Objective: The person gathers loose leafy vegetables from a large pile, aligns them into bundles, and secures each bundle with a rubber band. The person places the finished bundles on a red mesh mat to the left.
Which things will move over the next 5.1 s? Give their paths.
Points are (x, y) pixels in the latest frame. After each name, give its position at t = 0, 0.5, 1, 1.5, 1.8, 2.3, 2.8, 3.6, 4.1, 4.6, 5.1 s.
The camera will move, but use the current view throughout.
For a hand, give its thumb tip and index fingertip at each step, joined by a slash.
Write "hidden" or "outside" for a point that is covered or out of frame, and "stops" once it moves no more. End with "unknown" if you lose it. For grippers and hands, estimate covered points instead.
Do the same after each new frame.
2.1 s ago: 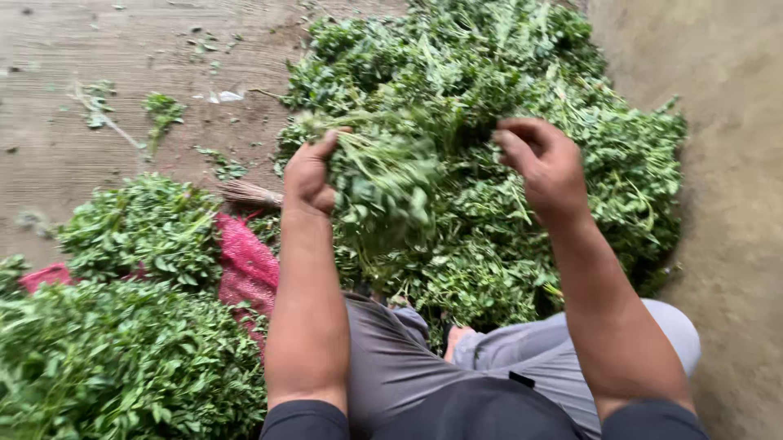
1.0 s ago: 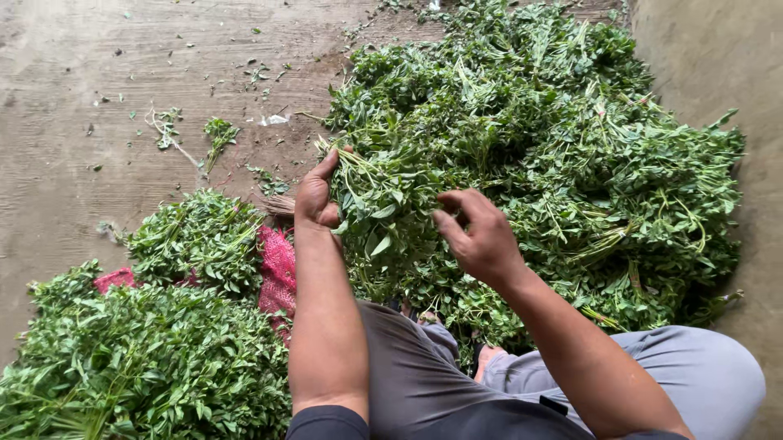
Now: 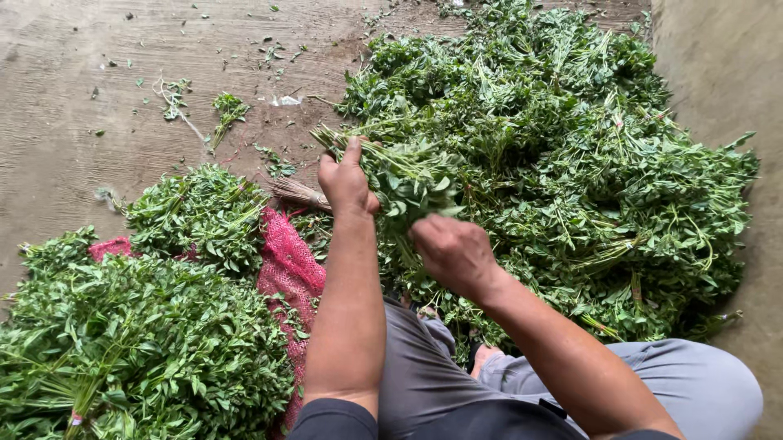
bundle of leafy greens: (401, 177) (412, 193) (416, 233) (446, 232) (457, 226) (464, 212) (466, 217) (465, 245) (471, 244) (476, 248) (441, 217)
left hand: (351, 137)/(351, 139) (411, 148)/(405, 131) (445, 193)/(432, 167) (466, 205)/(461, 181) (466, 204)/(467, 187) (468, 198)/(464, 181) (463, 207)/(465, 202) (493, 211)/(491, 198) (505, 214)/(503, 204) (512, 205)/(510, 195) (507, 226)/(509, 217)
right hand: (419, 232)/(420, 236) (492, 199)/(494, 189) (460, 215)/(460, 197) (474, 191)/(480, 189) (472, 199)/(477, 194) (477, 193)/(483, 193) (492, 223)/(497, 219) (583, 159)/(591, 110) (551, 184)/(548, 159) (568, 220)/(558, 193) (619, 213)/(603, 170)

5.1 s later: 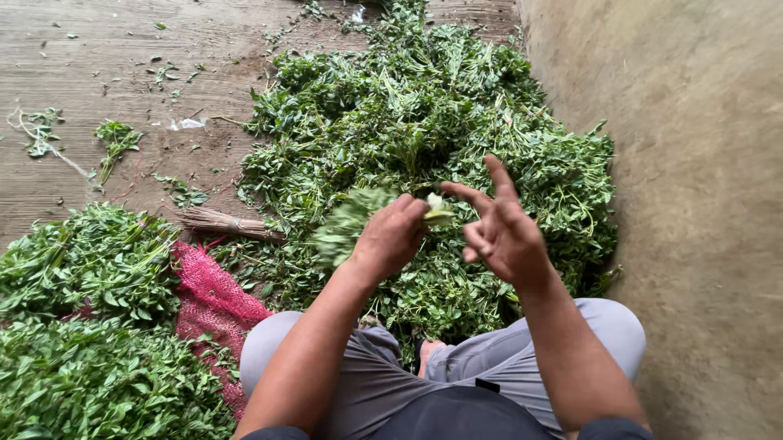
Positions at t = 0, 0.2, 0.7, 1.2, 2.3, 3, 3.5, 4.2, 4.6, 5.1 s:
bundle of leafy greens: (361, 224) (371, 238) (327, 270) (402, 257) (422, 269) (351, 261) (258, 205) (208, 243) (196, 293) (174, 282)
bundle of leafy greens: hidden hidden hidden hidden hidden hidden hidden (489, 305) (543, 290) (579, 284)
left hand: (423, 224)/(424, 215) (401, 217)/(397, 210) (402, 265)/(409, 246) (416, 247)/(417, 232) (442, 251)/(444, 248) (395, 236)/(394, 226) (218, 167)/(212, 165) (143, 255)/(142, 257) (127, 327)/(128, 330) (104, 301)/(100, 304)
right hand: (506, 197)/(489, 162) (421, 276)/(420, 243) (431, 268)/(437, 229) (446, 257)/(449, 252) (467, 250)/(461, 250) (419, 247)/(418, 236) (515, 259)/(514, 255) (535, 311)/(534, 310) (627, 313)/(617, 303) (645, 297)/(640, 288)

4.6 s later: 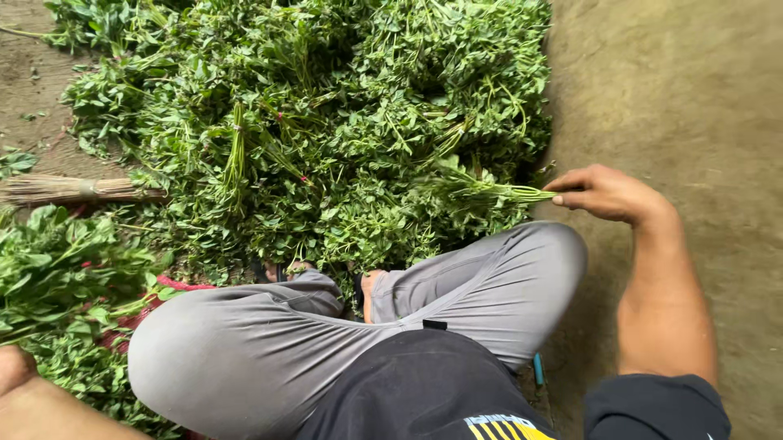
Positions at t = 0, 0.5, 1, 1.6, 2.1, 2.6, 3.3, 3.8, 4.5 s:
bundle of leafy greens: (67, 275) (19, 273) outside hidden hidden hidden hidden hidden hidden
bundle of leafy greens: (477, 191) (514, 176) (486, 136) (195, 159) (175, 135) (148, 122) (173, 143) (178, 133) (164, 137)
small bunch of leafy greens: hidden hidden hidden (438, 153) (428, 183) (506, 131) (435, 188) (345, 163) (320, 185)
left hand: outside outside outside (189, 106)/(189, 86) (123, 82)/(123, 60) (31, 74)/(43, 74) (68, 84)/(77, 69) (52, 89)/(76, 91) (13, 94)/(39, 94)
right hand: (559, 203)/(550, 193) (576, 181)/(572, 171) (533, 170)/(534, 157) (447, 123)/(453, 128) (445, 157)/(452, 158) (542, 116)/(544, 112) (428, 123)/(422, 112) (302, 160)/(313, 158) (257, 164)/(262, 158)

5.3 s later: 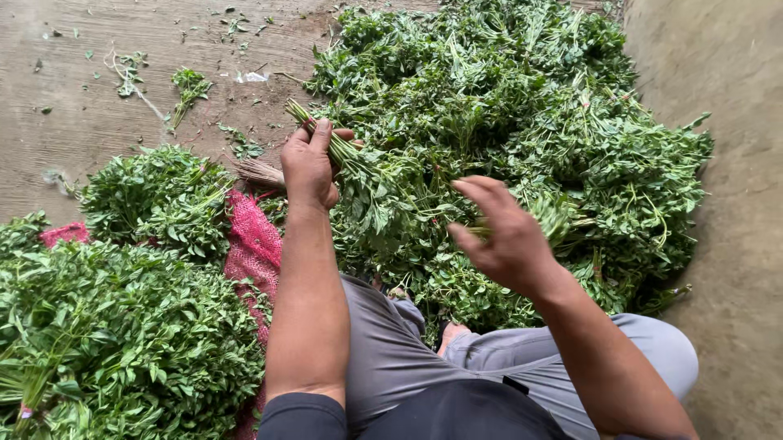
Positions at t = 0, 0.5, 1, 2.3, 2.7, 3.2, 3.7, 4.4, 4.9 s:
bundle of leafy greens: (361, 169) (316, 155) (321, 173) (450, 250) (445, 254) (445, 253) (445, 260) (450, 253) (449, 252)
small bunch of leafy greens: (532, 226) (519, 332) (548, 236) hidden hidden hidden hidden hidden hidden
left hand: (321, 122)/(329, 124) (248, 137)/(258, 144) (294, 125)/(295, 123) (472, 209)/(483, 195) (478, 233)/(484, 216) (477, 238)/(482, 216) (483, 246)/(485, 234) (475, 219)/(480, 201) (475, 219)/(479, 202)
right hand: (461, 231)/(464, 195) (463, 281)/(468, 251) (553, 231)/(550, 218) (479, 209)/(482, 199) (490, 214)/(492, 216) (482, 223)/(484, 216) (533, 206)/(535, 212) (518, 216)/(517, 212) (527, 212)/(522, 209)

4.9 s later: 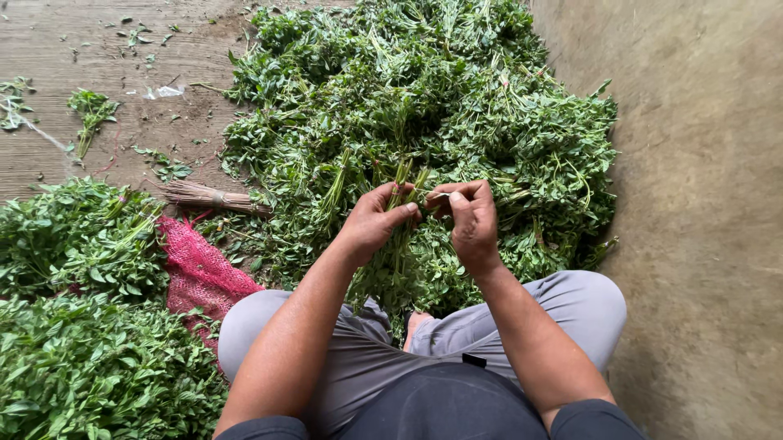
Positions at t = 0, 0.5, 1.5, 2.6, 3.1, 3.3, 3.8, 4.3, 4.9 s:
bundle of leafy greens: (394, 244) (396, 242) (402, 250) (398, 250) (385, 258) (409, 241) (407, 244) (404, 259) (373, 245)
left hand: (413, 207)/(416, 191) (421, 224)/(423, 210) (426, 218)/(433, 201) (416, 202)/(421, 194) (412, 214)/(410, 209) (429, 223)/(435, 212) (417, 226)/(427, 212) (409, 232)/(415, 222) (375, 205)/(370, 206)
right hand: (459, 194)/(453, 192) (460, 199)/(465, 152) (425, 206)/(418, 200) (508, 207)/(492, 214) (419, 255)/(427, 253) (492, 215)/(476, 213) (475, 213)/(470, 220) (448, 229)/(444, 238) (428, 258)/(423, 242)

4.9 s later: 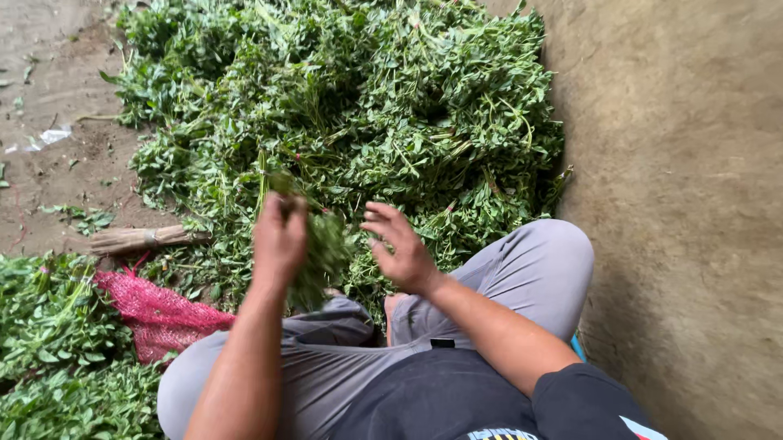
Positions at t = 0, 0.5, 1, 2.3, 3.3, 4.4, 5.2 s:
bundle of leafy greens: (312, 244) (145, 225) (138, 211) (185, 192) hidden hidden hidden
leafy bunch with pink band: hidden (431, 234) (423, 257) (461, 153) (211, 191) stops
small bunch of leafy greens: hidden hidden hidden hidden (410, 246) (411, 166) (411, 174)
left hand: (301, 202)/(297, 204) (41, 217)/(38, 213) (82, 188)/(74, 185) (134, 165)/(150, 175) (164, 164)/(159, 157) (141, 163)/(136, 154) (143, 160)/(146, 146)
right hand: (371, 244)/(362, 228) (459, 206)/(447, 198) (469, 246)/(471, 236) (510, 157)/(515, 155) (430, 259)/(437, 240) (471, 171)/(464, 168) (466, 170)/(464, 162)

